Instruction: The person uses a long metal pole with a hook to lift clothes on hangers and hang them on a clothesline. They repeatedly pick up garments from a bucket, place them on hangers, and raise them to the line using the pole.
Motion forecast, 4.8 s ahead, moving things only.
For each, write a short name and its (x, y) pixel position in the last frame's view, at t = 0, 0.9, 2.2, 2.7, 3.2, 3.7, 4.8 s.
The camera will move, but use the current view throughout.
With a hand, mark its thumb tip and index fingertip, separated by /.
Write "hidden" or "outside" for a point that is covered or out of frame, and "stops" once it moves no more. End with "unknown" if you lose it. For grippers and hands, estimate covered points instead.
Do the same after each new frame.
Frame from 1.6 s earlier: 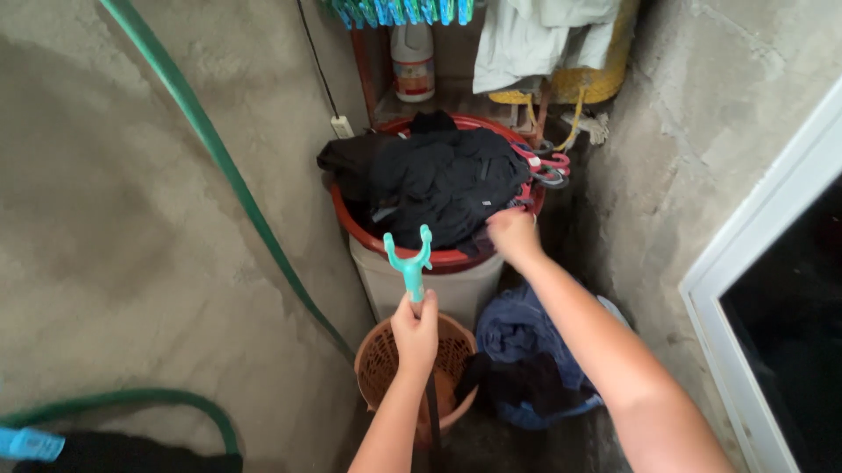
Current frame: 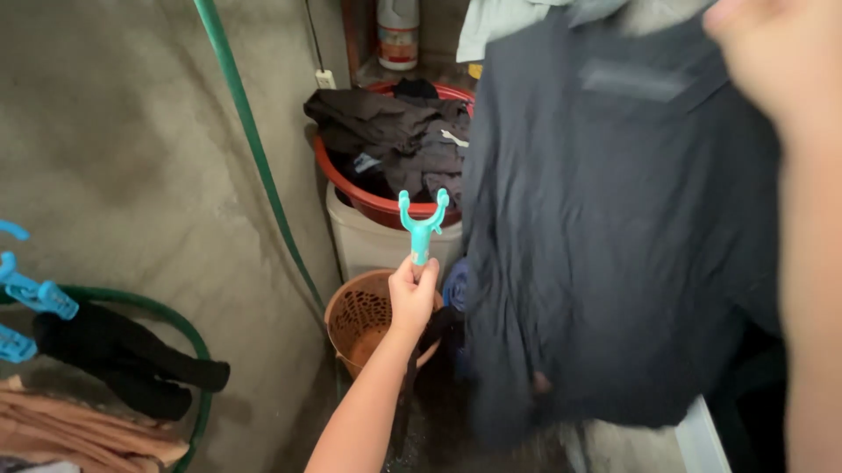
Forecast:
metal pole with teal hook: (410, 348) (427, 348) outside outside outside outside (435, 269)
black T-shirt on gray hanger: (612, 223) (436, 328) outside outside hidden hidden hidden
left hand: (435, 262)/(434, 271) (444, 266)/(452, 298) (523, 257)/(519, 258) outside outside outside (414, 265)/(429, 263)
right hand: (699, 44)/(704, 40) (502, 235)/(506, 220) outside (609, 50)/(629, 1) outside outside (428, 252)/(426, 254)

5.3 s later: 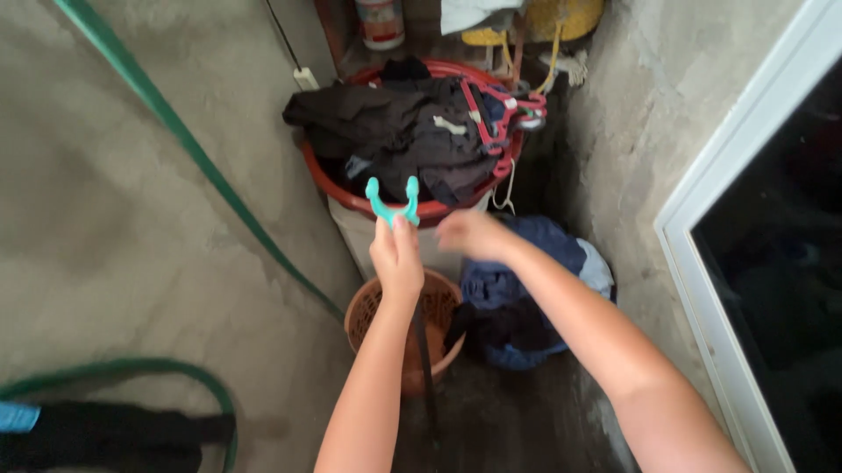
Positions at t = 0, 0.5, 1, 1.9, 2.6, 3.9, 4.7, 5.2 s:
metal pole with teal hook: (417, 315) (409, 278) (386, 295) (404, 320) (424, 302) outside outside hidden
brown trousers on pink hanger: (401, 131) (398, 138) (392, 120) (451, 360) (430, 402) outside hidden hidden
left hand: (398, 216)/(411, 217) (405, 213)/(415, 207) (378, 218)/(389, 212) (406, 278)/(420, 274) (434, 262)/(445, 277) (463, 268)/(425, 227) outside outside
right hand: (449, 238)/(445, 232) (495, 131)/(500, 138) (483, 79)/(490, 94) (519, 178)/(522, 170) (493, 259)/(502, 251) (462, 26)/(461, 44) (488, 183)/(471, 171) outside

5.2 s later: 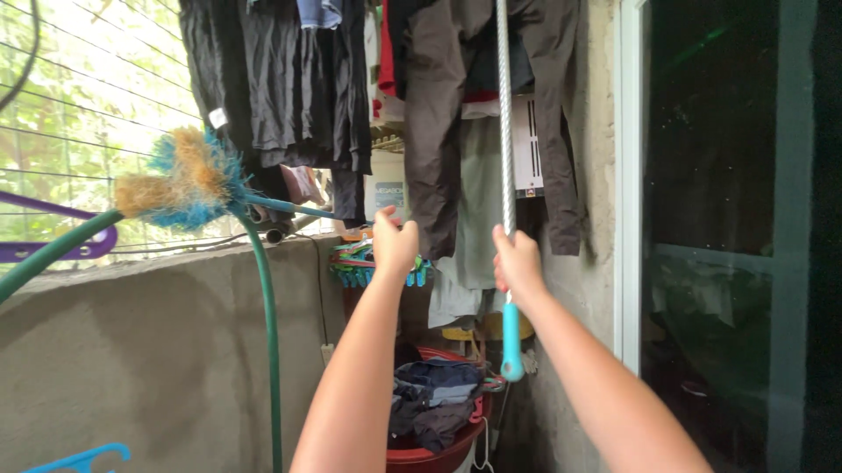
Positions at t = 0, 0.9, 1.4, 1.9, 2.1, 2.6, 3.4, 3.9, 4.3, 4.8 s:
metal pole with teal hook: (507, 145) (513, 135) (483, 238) (420, 428) (437, 470) outside outside outside outside outside
brown trousers on pink hanger: (467, 85) (434, 85) (392, 172) stops
blue and gray outfit on hanger: (434, 384) (434, 384) (434, 384) (434, 384) (434, 384) (434, 384) (403, 364) (405, 369) (398, 347) (441, 338)
left hand: (411, 223)/(390, 207) (457, 232)/(448, 221) (486, 243)/(489, 247) (422, 410)/(434, 430) outside (390, 451)/(397, 462) (369, 455)/(378, 457) (365, 460)/(373, 462) (362, 462)/(368, 461) outside
right hand: (497, 229)/(502, 250) (514, 199)/(521, 221) (485, 309)/(475, 328) outside (433, 437)/(428, 431) outside (462, 387)/(480, 386) (452, 386)/(464, 381) (430, 360)/(433, 358) (463, 284)/(476, 280)

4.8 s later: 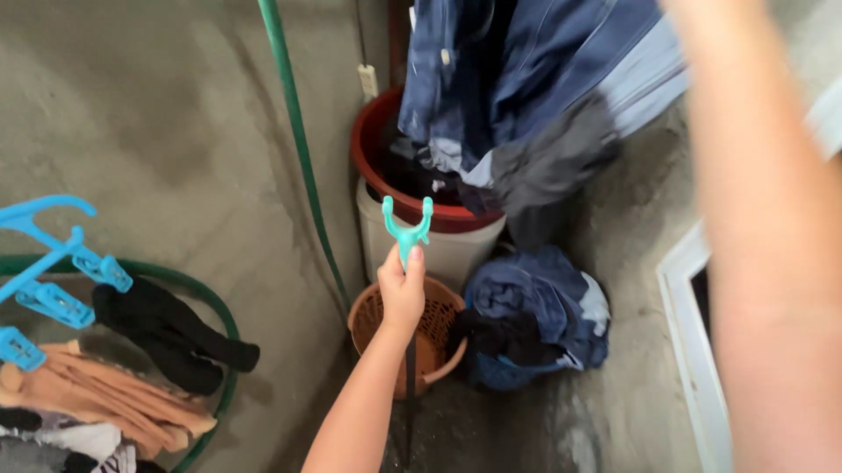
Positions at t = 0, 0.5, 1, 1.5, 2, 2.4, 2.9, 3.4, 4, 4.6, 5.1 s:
metal pole with teal hook: (410, 322) (415, 339) (455, 318) (447, 330) (445, 316) (493, 219) (576, 96) outside outside outside outside
blue and gray outfit on hanger: (539, 92) (510, 185) (466, 320) (478, 312) (471, 293) (536, 179) outside outside outside hidden hidden
left hand: (416, 249)/(424, 244) (430, 274)/(441, 267) (473, 259)/(481, 281) (472, 251)/(476, 283) (449, 290)/(459, 325) (498, 173)/(507, 229) (552, 174)/(534, 107) (492, 266)/(482, 287) (480, 38)/(471, 89) outside outside

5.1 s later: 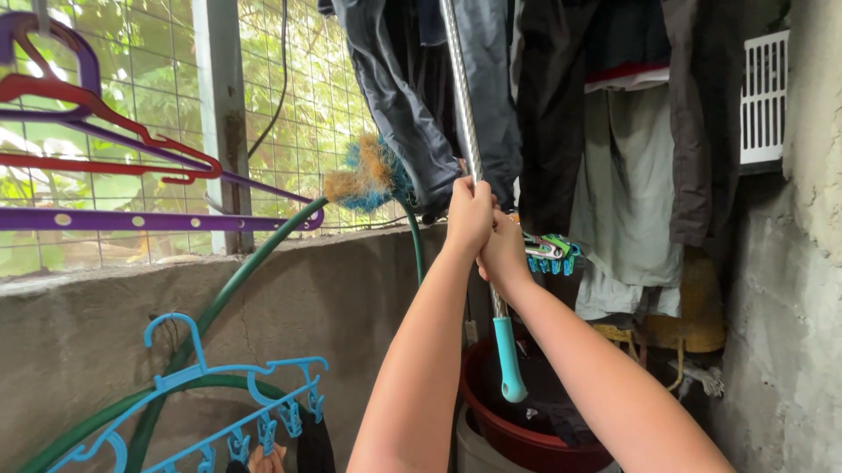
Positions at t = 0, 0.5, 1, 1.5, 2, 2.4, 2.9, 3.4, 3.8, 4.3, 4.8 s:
metal pole with teal hook: (472, 158) (462, 279) (534, 433) outside outside (493, 470) outside outside outside outside outside
blue and gray outfit on hanger: (441, 92) (499, 212) stops
brown T-shirt on gray hanger: (581, 378) (581, 378) (581, 378) (581, 378) (581, 378) (591, 327) (587, 302) (549, 402) outside outside outside
left hand: (484, 183)/(482, 182) (467, 216)/(466, 220) (545, 472)/outside (520, 467)/(529, 453) (520, 448)/(519, 457) (495, 445)/(497, 453) (485, 449)/(488, 458) outside outside outside outside
right hand: (475, 215)/(467, 225) (471, 393)/(474, 401) (558, 421)/(546, 418) outside (630, 431)/(632, 433) (642, 419)/(650, 425) (604, 339)/(609, 334) unknown

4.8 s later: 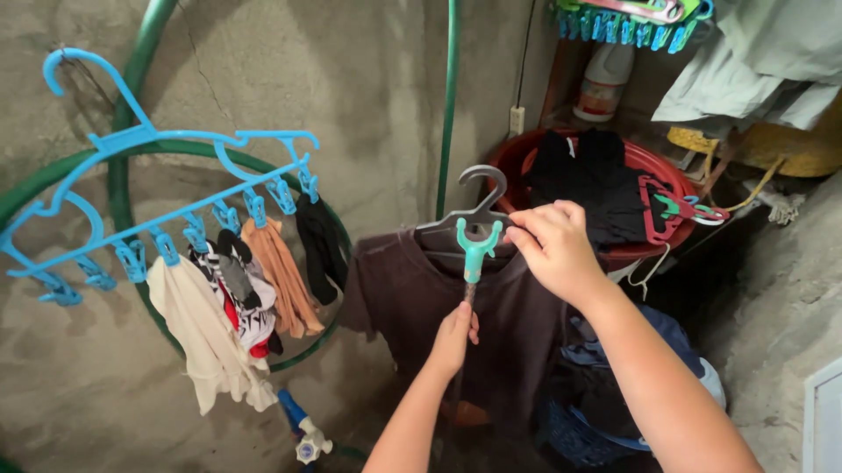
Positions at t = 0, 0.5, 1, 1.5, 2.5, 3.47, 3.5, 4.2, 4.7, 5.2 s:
metal pole with teal hook: (466, 322) (480, 256) (500, 67) outside outside (498, 194) (495, 193) (447, 273) (450, 240) (462, 247)
brown T-shirt on gray hanger: (460, 315) (472, 229) outside outside hidden hidden hidden hidden hidden hidden
black garment on pink hanger: (599, 191) (599, 191) (599, 191) (599, 191) (599, 191) (599, 191) (599, 191) (599, 191) (627, 157) (621, 160)
left hand: (464, 305)/(474, 329) (487, 278)/(483, 287) outside outside outside (483, 287)/(479, 275) (479, 295)/(479, 275) (451, 244)/(453, 237) (452, 227)/(454, 225) (462, 224)/(464, 225)
right hand: (515, 227)/(515, 219) (509, 276)/(538, 239) (484, 285)/(496, 258) (516, 189)/(502, 172) outside (501, 79)/(502, 55) (489, 112)/(490, 95) (527, 250)/(526, 245) (686, 200)/(693, 207) (671, 204)/(708, 190)

